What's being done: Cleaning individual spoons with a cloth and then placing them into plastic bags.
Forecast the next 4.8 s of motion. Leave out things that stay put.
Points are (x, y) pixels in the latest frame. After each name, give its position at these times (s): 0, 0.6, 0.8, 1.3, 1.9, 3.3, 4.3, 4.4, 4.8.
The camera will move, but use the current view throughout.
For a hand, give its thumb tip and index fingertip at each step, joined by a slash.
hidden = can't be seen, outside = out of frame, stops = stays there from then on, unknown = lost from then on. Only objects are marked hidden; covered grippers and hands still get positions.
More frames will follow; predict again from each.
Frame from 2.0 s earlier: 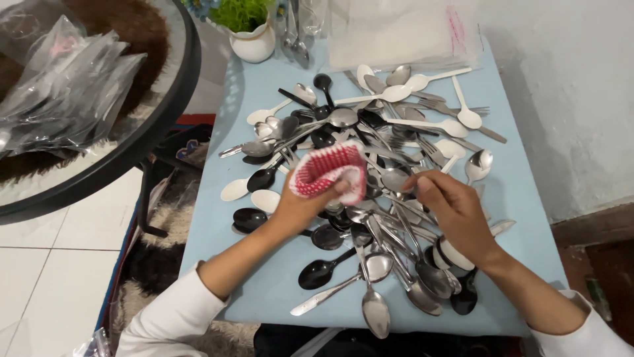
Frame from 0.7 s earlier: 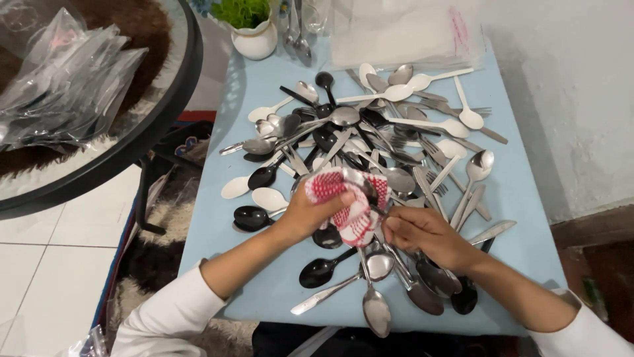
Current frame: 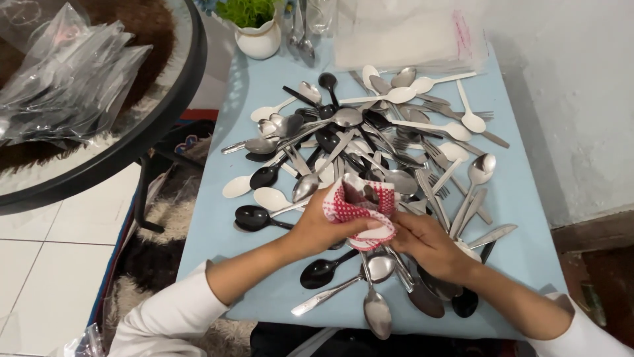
red and white checkered cloth: (361, 207) (345, 193) (352, 195) (330, 163) (360, 198) (365, 197) (364, 193) (359, 190) (355, 187)
metal spoon: (381, 213) (371, 223) (373, 208) (367, 196) (384, 212) (387, 203) (387, 201) (383, 200) (381, 201)
left hand: (382, 227)/(373, 203) (360, 203)/(356, 183) (371, 210)/(364, 187) (325, 155)/(333, 148) (380, 215)/(368, 166) (377, 210)/(376, 183) (374, 199)/(377, 175) (372, 197)/(368, 172) (371, 200)/(364, 170)
right hand: (387, 226)/(379, 244) (382, 229)/(380, 247) (385, 220)/(388, 244) (406, 206)/(390, 216) (395, 219)/(381, 218) (394, 217)/(377, 220) (395, 213)/(384, 226) (398, 207)/(385, 220) (393, 211)/(381, 222)

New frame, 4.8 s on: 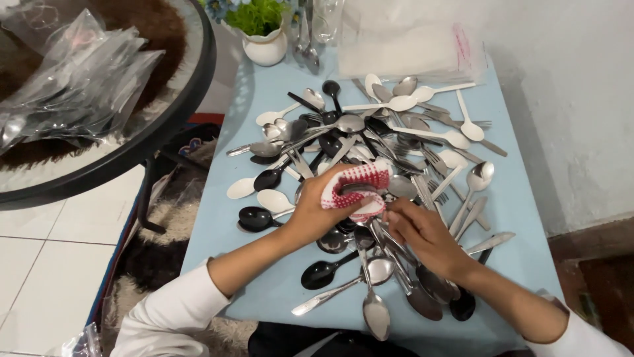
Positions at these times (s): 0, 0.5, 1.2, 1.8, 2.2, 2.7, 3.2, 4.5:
metal spoon: (381, 202) (381, 209) (384, 205) (376, 220) (380, 217) (384, 207) (380, 216) (382, 212)
left hand: (372, 201)/(366, 172) (364, 193)/(363, 181) (365, 195)/(362, 178) (372, 198)/(362, 185) (370, 200)/(361, 183) (359, 191)/(356, 179) (367, 199)/(354, 186) (373, 197)/(365, 182)
right hand: (393, 212)/(382, 223) (394, 215)/(381, 224) (398, 214)/(385, 208) (387, 228)/(371, 224) (391, 223)/(376, 223) (399, 222)/(386, 218) (392, 230)/(383, 226) (396, 222)/(385, 224)

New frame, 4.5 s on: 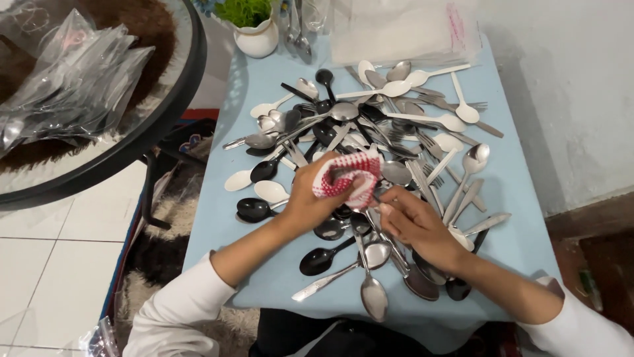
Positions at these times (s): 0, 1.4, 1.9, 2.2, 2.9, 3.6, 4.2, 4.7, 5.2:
metal spoon: (373, 198) (390, 192) (375, 196) (374, 195) (381, 192) (377, 199) (376, 203) stops
left hand: (363, 183)/(355, 169) (367, 199)/(358, 173) (368, 194)/(355, 176) (359, 181)/(343, 172) (369, 202)/(357, 174) (367, 195)/(356, 176) (368, 193)/(356, 178) (362, 195)/(353, 175) (357, 189)/(351, 173)
right hand: (389, 208)/(378, 210) (401, 204)/(389, 200) (384, 205)/(374, 210) (389, 207)/(379, 210) (391, 201)/(379, 202) (385, 205)/(373, 214) (387, 206)/(373, 214) (389, 205)/(376, 215) (390, 207)/(380, 216)

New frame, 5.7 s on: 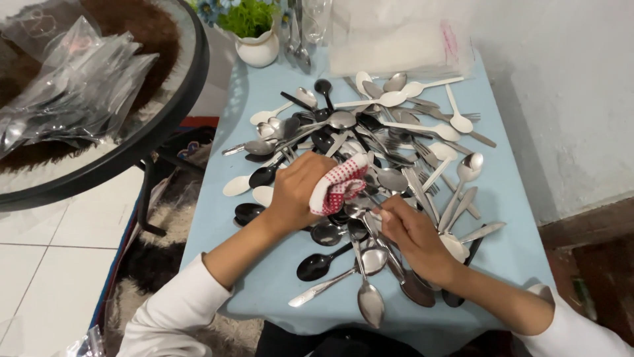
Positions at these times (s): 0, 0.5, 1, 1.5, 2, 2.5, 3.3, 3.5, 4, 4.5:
red and white checkered cloth: (340, 184) (326, 168) (348, 190) (351, 195) (361, 211) (368, 224) (373, 220) (371, 209) (371, 197) (359, 187)
metal spoon: (371, 199) (356, 183) (353, 186) (352, 189) (351, 193) (364, 207) (378, 195) (378, 179) (453, 121) (384, 198)
left hand: (353, 190)/(341, 175) (354, 172)/(337, 155) (374, 188)/(360, 180) (376, 203)/(365, 186) (378, 217)/(372, 216) (380, 232)/(380, 224) (385, 239)/(381, 221) (384, 227)/(379, 205) (380, 212)/(378, 194) (378, 200)/(373, 173)
right hand: (389, 212)/(380, 225) (387, 200)/(378, 214) (378, 210)/(370, 227) (377, 211)/(373, 225) (382, 221)/(377, 170) (400, 215)/(390, 166) (377, 205)/(376, 192) (377, 188)/(373, 179) (450, 132)/(447, 129) (379, 205)/(373, 220)

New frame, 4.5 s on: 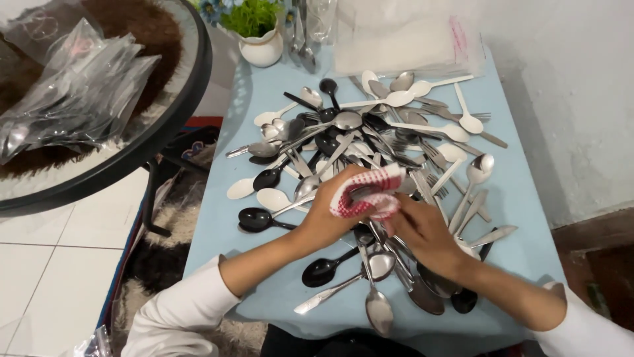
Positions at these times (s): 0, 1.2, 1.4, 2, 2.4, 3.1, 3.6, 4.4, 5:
red and white checkered cloth: (367, 192) (354, 175) (350, 171) (354, 177) (358, 189) (358, 188) (353, 180) stops
metal spoon: (392, 203) (380, 202) (379, 200) (384, 201) (384, 207) (382, 210) (378, 210) (401, 193) (390, 203)
left hand: (387, 206)/(380, 177) (369, 180)/(359, 167) (362, 178)/(354, 164) (361, 186)/(357, 169) (374, 202)/(366, 189) (381, 198)/(370, 177) (372, 186)/(362, 173) (363, 188)/(364, 163) (369, 203)/(362, 174)
right hand: (387, 211)/(381, 226) (392, 214)/(382, 213) (393, 212)/(383, 212) (396, 213)/(387, 211) (394, 217)/(388, 215) (389, 220)/(381, 218) (387, 219)/(377, 216) (414, 208)/(404, 201) (400, 213)/(388, 206)

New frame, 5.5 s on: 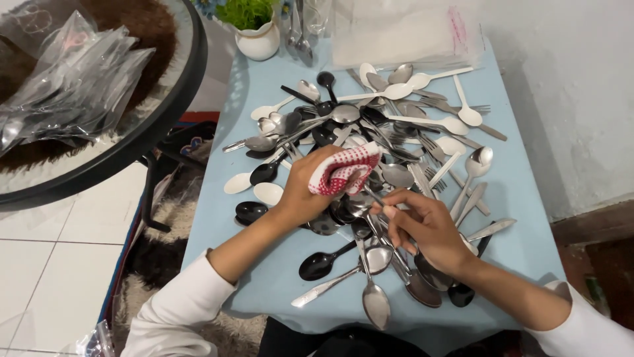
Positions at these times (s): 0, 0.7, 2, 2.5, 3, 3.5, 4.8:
red and white checkered cloth: (344, 170) (348, 173) (340, 167) (343, 171) (340, 175) (355, 185) (348, 186)
metal spoon: (374, 197) (380, 198) (377, 194) (373, 199) (411, 183) (386, 201) (381, 209)
left hand: (354, 180)/(353, 161) (362, 188)/(361, 167) (361, 175)/(353, 160) (361, 175)/(354, 163) (353, 182)/(356, 157) (381, 208)/(367, 175) (379, 194)/(365, 188)
right hand: (390, 209)/(380, 207) (392, 205)/(384, 202) (391, 206)/(384, 202) (386, 210)/(379, 208) (419, 191)/(415, 184) (390, 206)/(387, 201) (388, 217)/(381, 211)

